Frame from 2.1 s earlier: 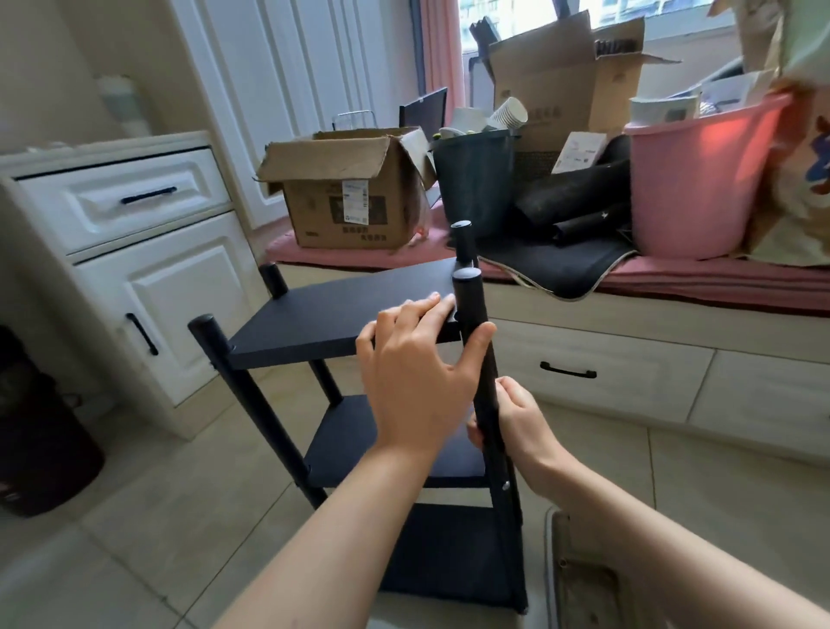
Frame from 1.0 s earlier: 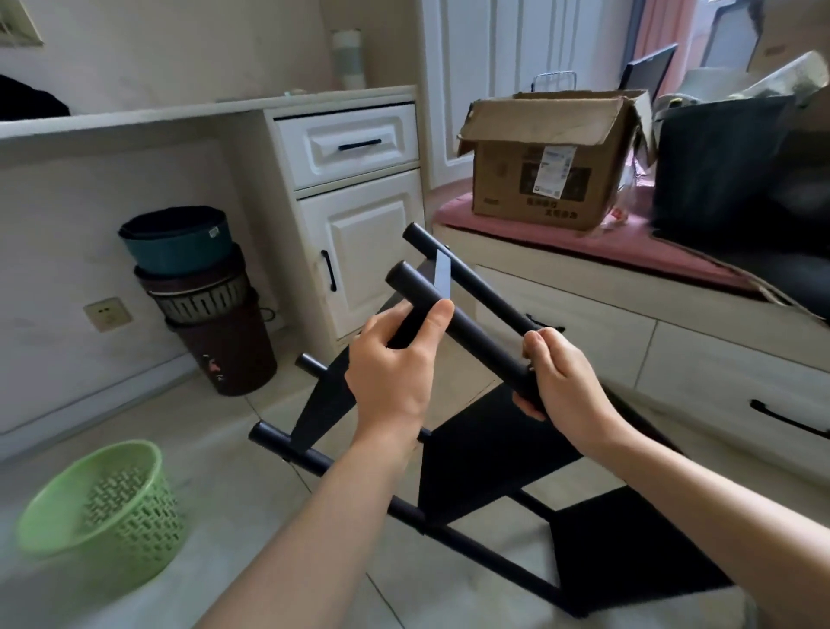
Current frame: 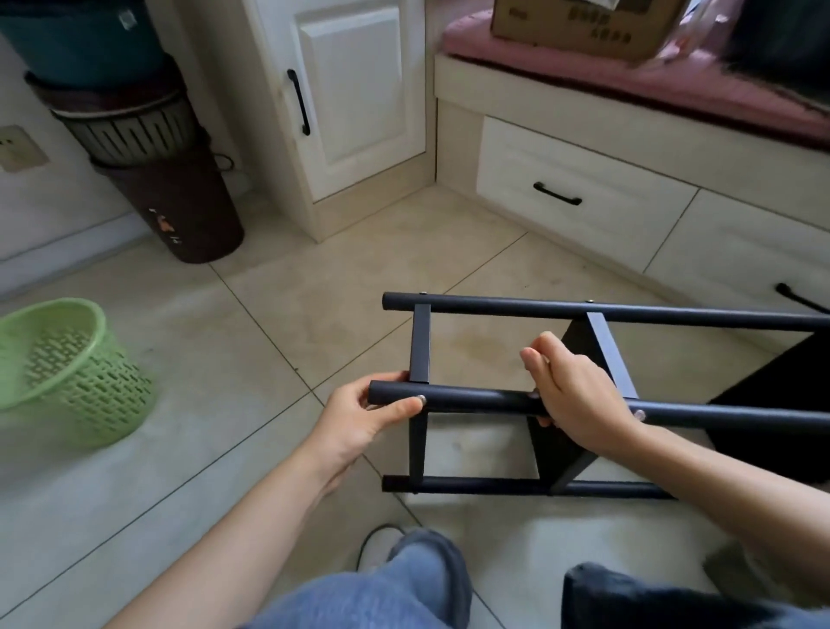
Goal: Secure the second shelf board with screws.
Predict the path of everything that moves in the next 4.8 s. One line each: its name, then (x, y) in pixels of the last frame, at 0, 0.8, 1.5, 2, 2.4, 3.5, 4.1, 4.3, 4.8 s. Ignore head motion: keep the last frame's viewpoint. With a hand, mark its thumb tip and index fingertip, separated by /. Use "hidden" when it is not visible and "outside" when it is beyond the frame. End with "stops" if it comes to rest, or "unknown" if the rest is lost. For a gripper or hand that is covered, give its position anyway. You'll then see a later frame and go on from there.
black three-tier shelf rack: (577, 428) (586, 380) (587, 367) (583, 363) (574, 372) (574, 381) (573, 383) (574, 386) (576, 393)
left hand: (422, 407)/(409, 379) (425, 423)/(417, 334) (411, 432)/(442, 312) (417, 432)/(456, 318) (409, 450)/(447, 335) (427, 460)/(463, 348) (430, 459)/(460, 342) (424, 459)/(453, 331) (446, 354)/(426, 333)
right hand: (523, 349)/(530, 367) (514, 376)/(525, 381) (515, 386)/(529, 394) (475, 378)/(476, 388) (417, 423)/(436, 418) (413, 386)/(441, 407) (426, 452)/(450, 446) (424, 457)/(463, 450) (424, 455)/(470, 459)

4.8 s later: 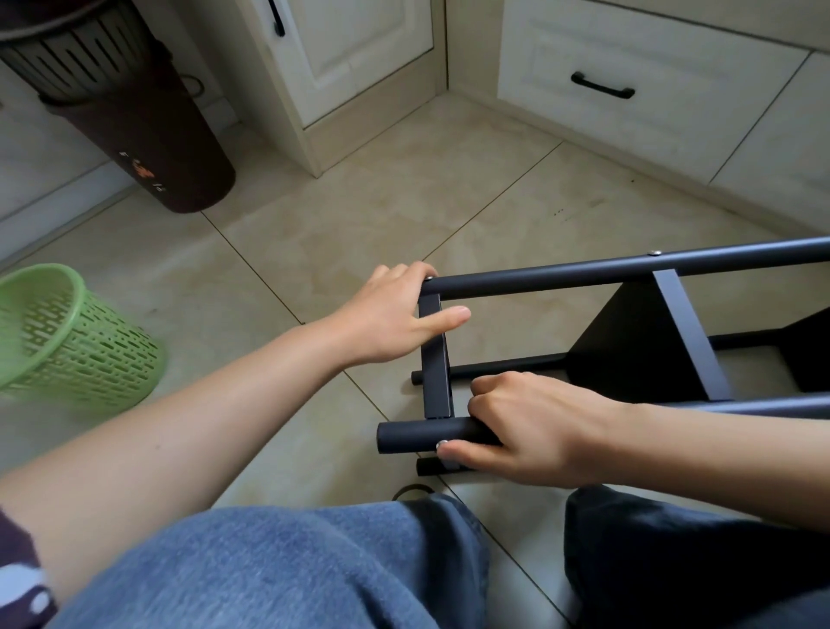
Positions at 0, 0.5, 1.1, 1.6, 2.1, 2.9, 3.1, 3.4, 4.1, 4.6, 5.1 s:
black three-tier shelf rack: (638, 357) (643, 349) (646, 351) (649, 347) (634, 390) (629, 307) stops
left hand: (463, 309)/(438, 282) (472, 392)/(449, 257) (430, 451)/(473, 284) (438, 446)/(486, 299) (441, 445)/(485, 307) (444, 443)/(486, 316) stops
right hand: (438, 444)/(497, 438) (436, 428)/(508, 423) (435, 430)/(521, 420) (430, 427)/(508, 424) (491, 373)/(466, 384) (446, 393)/(448, 399) (446, 407)/(453, 405) (445, 395)/(446, 395) (440, 401)/(440, 408) (447, 404)/(445, 401) (445, 392)/(442, 388)

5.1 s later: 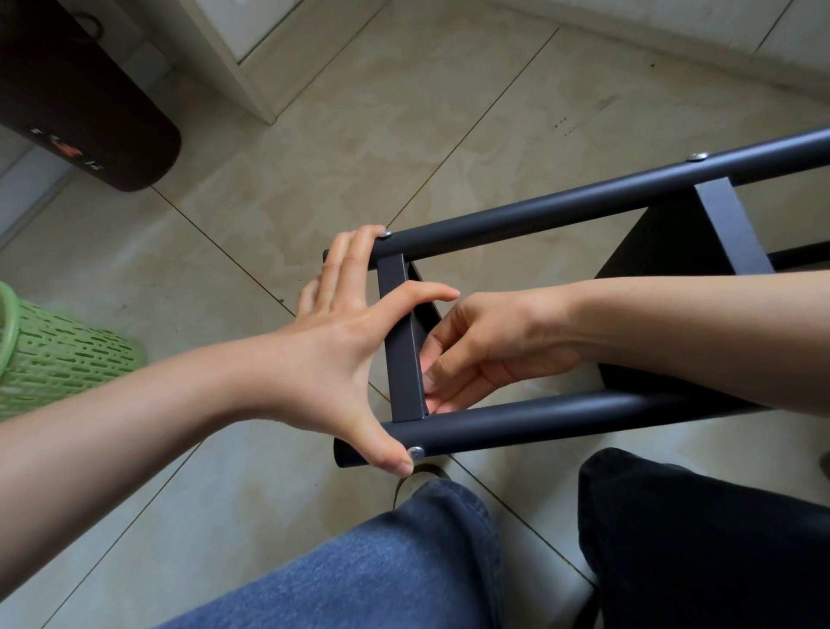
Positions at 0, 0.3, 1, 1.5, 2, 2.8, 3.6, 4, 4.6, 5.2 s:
left hand: (417, 477)/(462, 291) (417, 477)/(462, 291) (417, 478)/(461, 292) (416, 475)/(462, 293) (416, 475)/(461, 293) (417, 476)/(462, 295) (420, 487)/(458, 291) (426, 497)/(457, 282) (429, 493)/(452, 334) (429, 487)/(450, 334)
right hand: (426, 388)/(421, 384) (423, 392)/(426, 399) (417, 399)/(427, 404) (423, 405)/(430, 405) (426, 407)/(432, 407) (420, 398)/(436, 411) (415, 399)/(424, 412) (418, 411)/(428, 426) (423, 414)/(434, 427) (427, 412)/(435, 426)

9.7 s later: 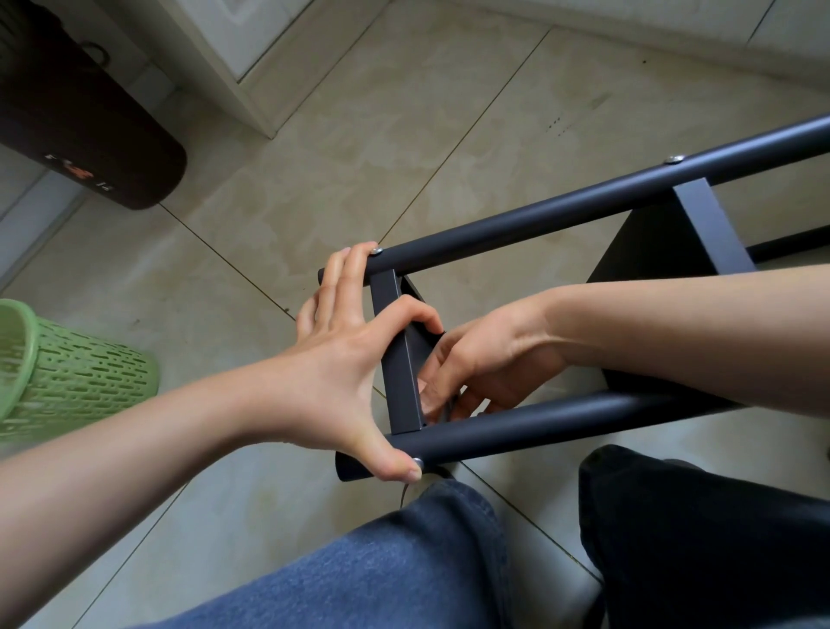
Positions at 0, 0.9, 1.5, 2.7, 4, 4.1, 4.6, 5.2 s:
black three-tier shelf rack: (655, 252) (657, 252) (655, 249) (674, 291) (651, 289) (640, 261) hidden hidden
left hand: (420, 480)/(440, 333) (422, 478)/(442, 333) (421, 476)/(442, 327) (433, 462)/(345, 343) (355, 278)/(305, 140) (333, 205)/(276, 21) unknown
right hand: (421, 414)/(426, 419) (417, 410)/(425, 427) (420, 403)/(425, 415) (492, 427)/(490, 401) (483, 202)/(446, 139) (501, 94)/(460, 13) unknown

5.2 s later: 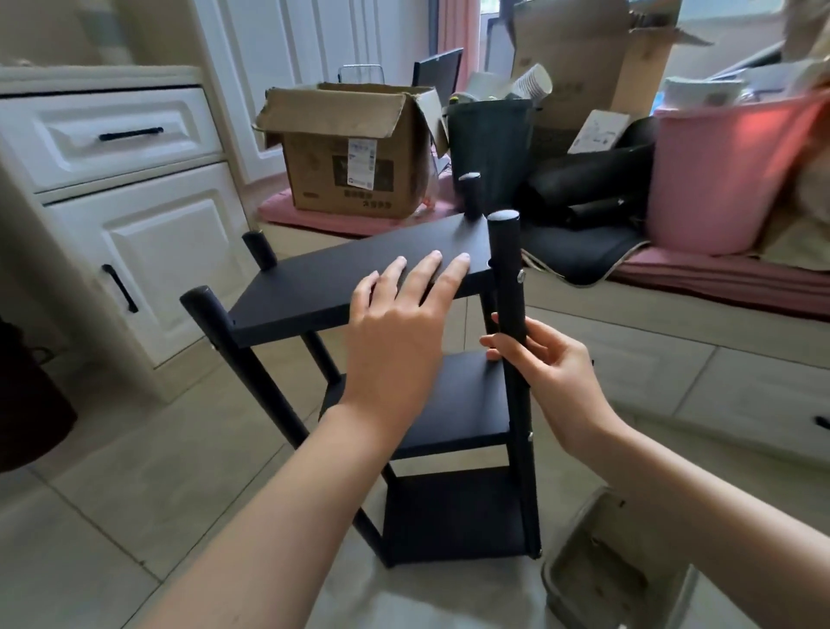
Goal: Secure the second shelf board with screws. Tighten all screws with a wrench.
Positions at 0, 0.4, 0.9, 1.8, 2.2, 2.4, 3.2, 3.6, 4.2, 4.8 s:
black three-tier shelf rack: (454, 402) (493, 415) (529, 424) (494, 424) stops
small silver wrench: hidden outside outside outside outside outside outside outside (624, 548) (645, 380)
left hand: (413, 309)/(447, 257) (477, 343)/(516, 275) (540, 351)/(556, 296) (536, 361)/(551, 298) (539, 361)/(552, 295) (540, 363)/(552, 296) (543, 359)/(552, 295) (543, 361)/(551, 297) (560, 341)/(556, 299) (540, 361)/(534, 318)
right hand: (493, 335)/(491, 316) (557, 353)/(549, 337) (592, 365)/(592, 348) (624, 590)/(620, 593) (608, 606)/(601, 603) (610, 612)/(601, 607) (617, 612)/(610, 592) (621, 601)/(612, 594) (641, 565)/(647, 574) (650, 381)/(632, 385)

